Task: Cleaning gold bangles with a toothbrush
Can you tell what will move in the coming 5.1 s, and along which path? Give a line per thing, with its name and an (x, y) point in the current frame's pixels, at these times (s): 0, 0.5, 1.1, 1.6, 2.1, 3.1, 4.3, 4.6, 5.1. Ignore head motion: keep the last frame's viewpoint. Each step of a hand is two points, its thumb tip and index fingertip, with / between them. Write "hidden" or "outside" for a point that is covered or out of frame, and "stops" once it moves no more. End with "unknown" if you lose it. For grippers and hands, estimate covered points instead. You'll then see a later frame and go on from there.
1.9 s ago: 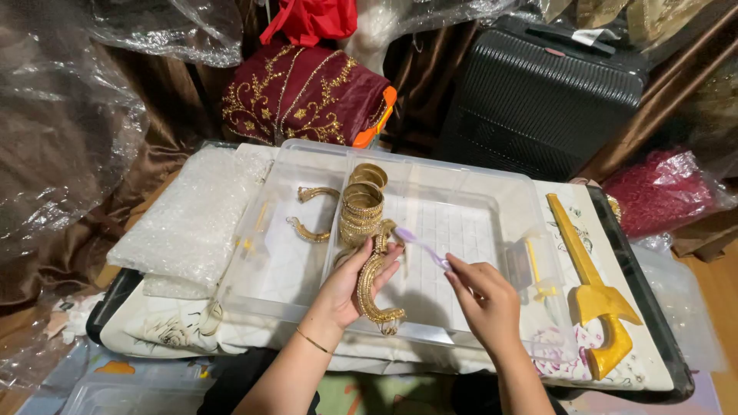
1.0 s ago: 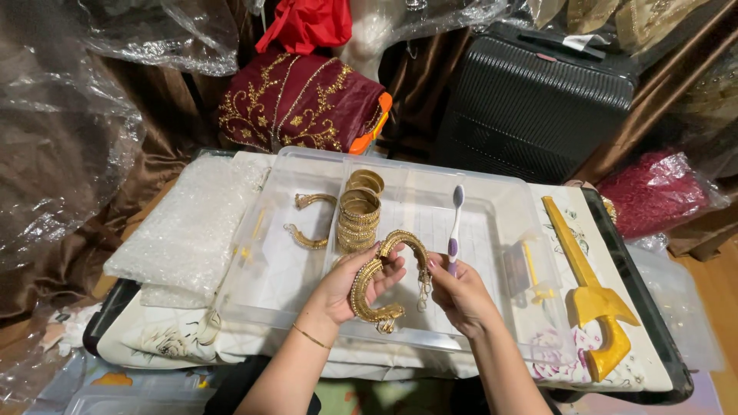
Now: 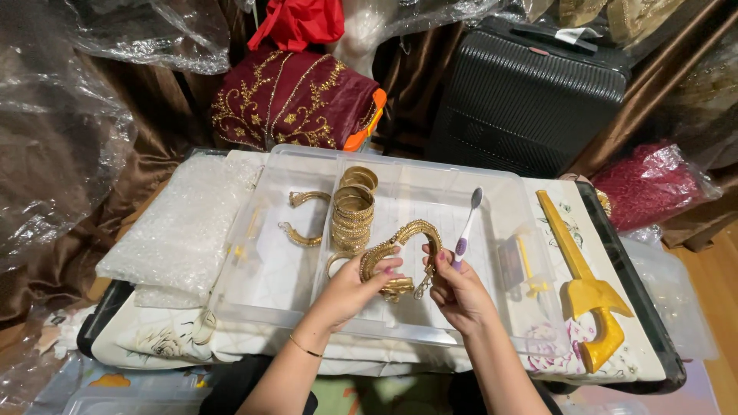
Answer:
purple and white toothbrush: (467, 229) (464, 230) (455, 235) (429, 251) (431, 243) (433, 259) (425, 263) (424, 260) (433, 243)
thick hinged gold bangle: (400, 261) (399, 264) (394, 263) (388, 266) (381, 262) (376, 267) (377, 266) (378, 265) (401, 278)
left hand: (393, 274)/(394, 251) (384, 259)/(390, 247) (375, 252)/(383, 238) (379, 249)/(386, 232) (370, 246)/(379, 250) (362, 245)/(372, 242) (388, 273)/(385, 251) (389, 274)/(388, 250) (407, 281)/(413, 259)
right hand: (439, 247)/(435, 256) (438, 252)/(433, 258) (428, 259)/(426, 252) (407, 277)/(411, 273) (441, 267)/(432, 258) (443, 272)/(447, 281) (437, 280)/(436, 292) (438, 278)/(437, 288) (420, 274)/(420, 261)

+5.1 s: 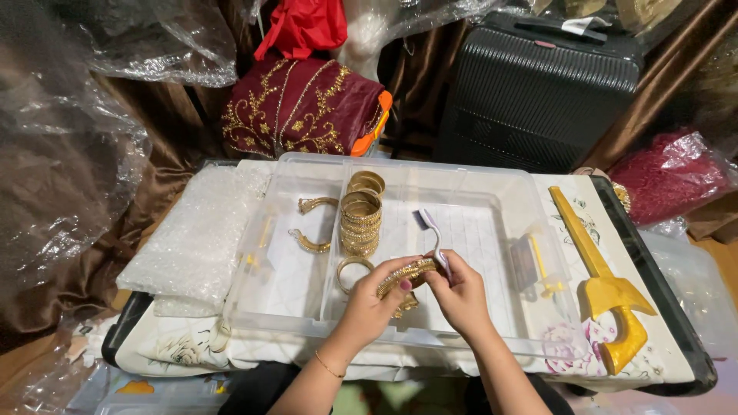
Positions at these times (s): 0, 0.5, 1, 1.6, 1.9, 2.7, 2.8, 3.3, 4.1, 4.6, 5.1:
purple and white toothbrush: (438, 244) (442, 241) (441, 242) (438, 279) (443, 273) (432, 244) (446, 233) (443, 237) (414, 263) (414, 258) (429, 253)
thick hinged gold bangle: (406, 280) (411, 288) (399, 275) (390, 264) (389, 264) (402, 265) (407, 265) (407, 282) (376, 264) stops
left hand: (411, 284)/(417, 261) (399, 300)/(422, 268) (399, 304)/(402, 255) (401, 299)/(387, 235) (400, 300)/(381, 232) (419, 309)/(383, 234) (412, 296)/(387, 232) (358, 243)/(413, 245) (332, 237)/(380, 233) (343, 239)/(382, 229) (343, 242)/(381, 232)
right hand: (427, 276)/(426, 262) (426, 270)/(421, 269) (448, 272)/(445, 248) (452, 288)/(453, 294) (458, 282)/(458, 290) (418, 276)/(415, 276) (434, 264)/(426, 271) (435, 267)/(421, 275) (436, 289)/(429, 264) (445, 277)/(432, 255) (451, 283)/(443, 258)

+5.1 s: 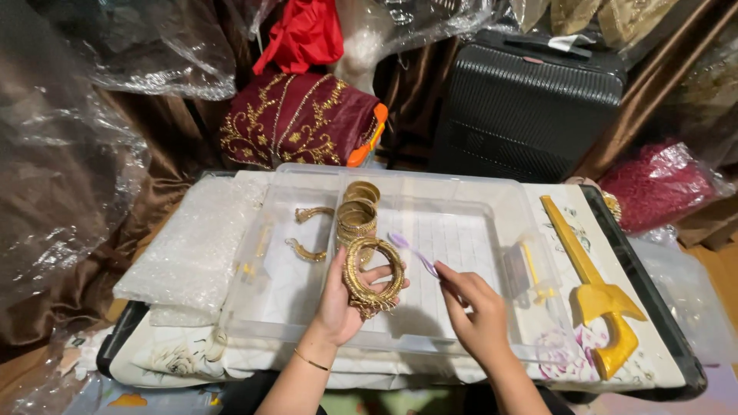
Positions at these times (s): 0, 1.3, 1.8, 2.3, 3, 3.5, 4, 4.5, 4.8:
purple and white toothbrush: (423, 261) (395, 300) (395, 295) (419, 291) (419, 285) (447, 274) (434, 265) (449, 259) (455, 256)
thick hinged gold bangle: (374, 273) (368, 272) (375, 274) (359, 266) (366, 270) (376, 272) (391, 276) (397, 283) (399, 285)
left hand: (339, 250)/(377, 240) (331, 249)/(368, 233) (339, 251)/(372, 231) (319, 247)/(358, 224) (328, 250)/(364, 230) (362, 258)/(393, 255) (384, 280)/(394, 253) (373, 283)/(395, 257) (383, 278)/(397, 256)
right hand: (445, 289)/(437, 266) (428, 315)/(409, 296) (427, 310)/(408, 291) (447, 304)/(431, 288) (450, 303)/(432, 283) (427, 293)/(427, 287) (418, 289)/(413, 287) (438, 282)/(426, 278) (439, 282)/(429, 281)

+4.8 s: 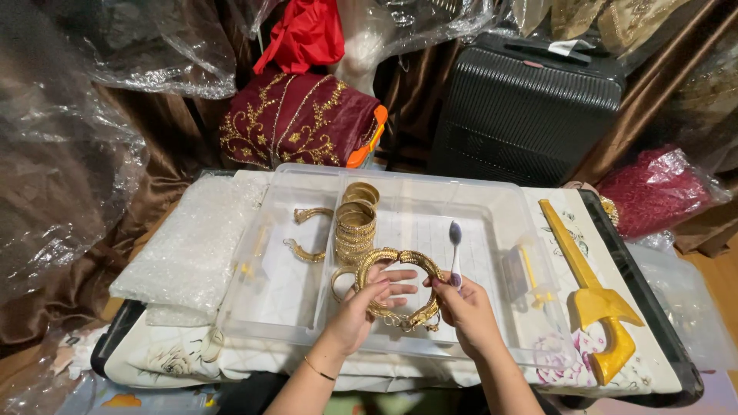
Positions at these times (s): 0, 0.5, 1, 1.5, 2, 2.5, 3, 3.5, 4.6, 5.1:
purple and white toothbrush: (455, 259) (439, 259) (431, 250) (403, 237) (387, 262) (380, 264) (375, 266) (417, 264) (429, 259) (463, 261)
thick hinged gold bangle: (399, 288) (397, 282) (395, 277) (371, 263) (364, 295) (358, 295) (355, 301) stops
thick hinged gold bangle: (311, 234) (311, 234) (311, 234) (311, 234) (311, 234) (311, 234) (311, 234) (314, 234) (304, 217) (416, 270)
left hand: (384, 282)/(398, 259) (387, 280)/(402, 267) (405, 295)/(384, 267) (391, 269)/(354, 250) (340, 257)/(324, 240) (307, 251)/(297, 234) (289, 250)/(284, 235) (319, 266)/(326, 261) (277, 224)/(282, 208) (379, 270)/(381, 243)
right hand: (439, 286)/(429, 285) (425, 287)/(416, 288) (423, 281)/(414, 284) (396, 267)/(391, 254) (388, 289)/(383, 281) (380, 288)/(376, 279) (383, 292)/(378, 277) (408, 299)/(397, 284) (414, 290)/(403, 282) (431, 284)/(419, 272)

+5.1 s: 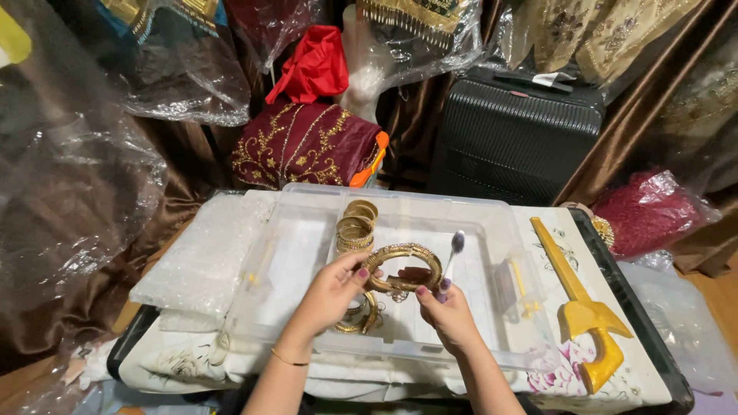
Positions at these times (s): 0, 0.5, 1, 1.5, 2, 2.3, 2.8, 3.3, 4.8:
purple and white toothbrush: (450, 267) (442, 271) (442, 267) (442, 269) (418, 261) (401, 291) (404, 292) (411, 297) (413, 287)
thick hinged gold bangle: (401, 270) (406, 273) (404, 271) (398, 276) (387, 273) (370, 266) (370, 262) (378, 271) (387, 286)
left hand: (369, 272)/(373, 250) (376, 281)/(379, 256) (377, 283)/(379, 259) (378, 283)/(389, 262) (358, 268)/(380, 263) (346, 264)/(368, 253) (342, 258)/(365, 246) (350, 261)/(378, 254) (365, 277)/(389, 286)
right hand: (420, 289)/(410, 279) (421, 289)/(425, 263) (421, 288)/(420, 262) (421, 289)/(409, 282) (427, 285)/(424, 270) (419, 304)/(417, 293) (423, 305)/(417, 295) (431, 307)/(424, 296) (430, 301)/(424, 291)

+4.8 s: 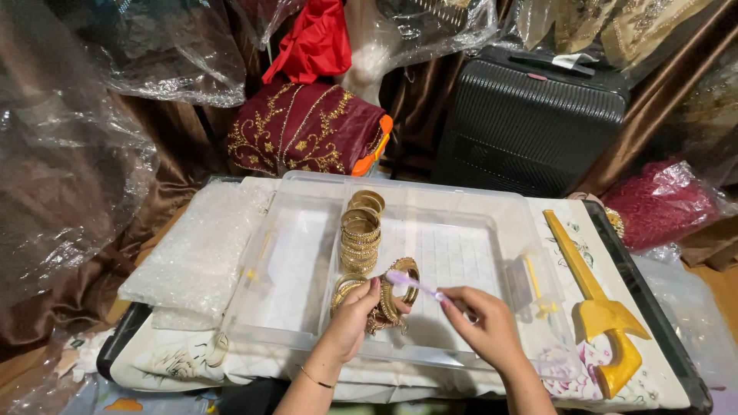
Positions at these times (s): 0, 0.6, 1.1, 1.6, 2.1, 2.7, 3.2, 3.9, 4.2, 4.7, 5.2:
purple and white toothbrush: (426, 289) (433, 273) (433, 274) (432, 270) (430, 275) (429, 277) (412, 302) (428, 272) (428, 269) (414, 286) (420, 308)
thick hinged gold bangle: (399, 290) (396, 288) (399, 282) (393, 280) (394, 284) (396, 283) (396, 284) (396, 285) (394, 280) stops
left hand: (375, 280)/(400, 289) (376, 280)/(399, 277) (373, 277)/(395, 292) (367, 271)/(392, 261) (368, 273)/(394, 263) (366, 272)/(393, 269) (366, 271)/(396, 264) (373, 277)/(397, 283) (384, 285)/(395, 262) (360, 270)/(394, 276) (362, 269)/(387, 255)
right hand: (444, 306)/(438, 295) (448, 294)/(444, 292) (449, 294)/(445, 291) (445, 295)/(441, 291) (445, 298)/(441, 292) (444, 300)/(440, 290) (438, 314)/(432, 303) (446, 294)/(444, 284) (443, 294)/(444, 288) (431, 305)/(430, 295) (443, 317)/(439, 310)

